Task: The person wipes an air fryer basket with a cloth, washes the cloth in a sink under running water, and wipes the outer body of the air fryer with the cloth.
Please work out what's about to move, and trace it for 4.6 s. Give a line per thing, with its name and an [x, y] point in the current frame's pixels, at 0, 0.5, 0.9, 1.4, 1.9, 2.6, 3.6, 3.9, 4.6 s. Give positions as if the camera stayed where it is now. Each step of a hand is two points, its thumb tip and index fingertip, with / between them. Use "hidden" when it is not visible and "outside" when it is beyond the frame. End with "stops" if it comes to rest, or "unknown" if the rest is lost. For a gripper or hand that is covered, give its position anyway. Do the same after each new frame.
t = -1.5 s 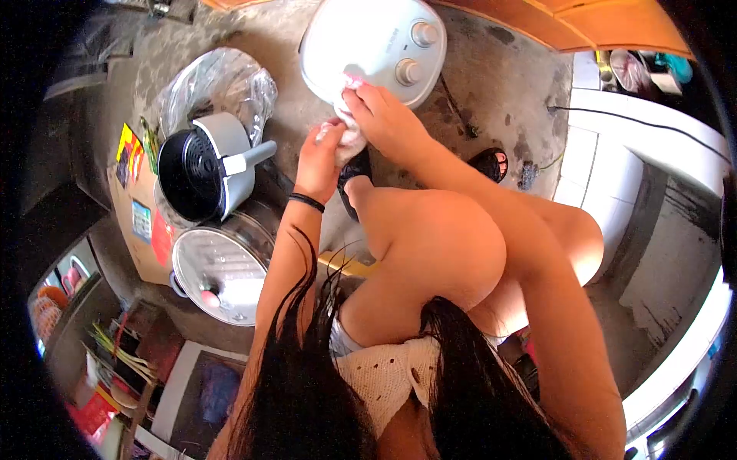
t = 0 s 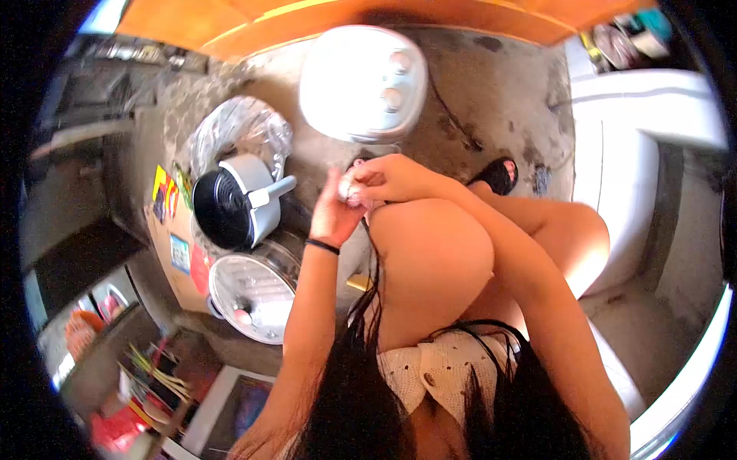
white and pink cloth: [350, 186] [346, 141] [312, 120] [302, 131] [285, 100] [284, 82] [328, 73] [342, 96] [378, 153]
left hand: [330, 170]/[361, 168] [340, 141]/[339, 133] [316, 122]/[321, 113] [319, 133]/[310, 124] [294, 113]/[298, 100] [293, 98]/[294, 81] [337, 55]/[348, 41] [321, 73]/[332, 71] [357, 144]/[358, 137]
right hand: [363, 197]/[356, 190] [317, 96]/[309, 64] stops

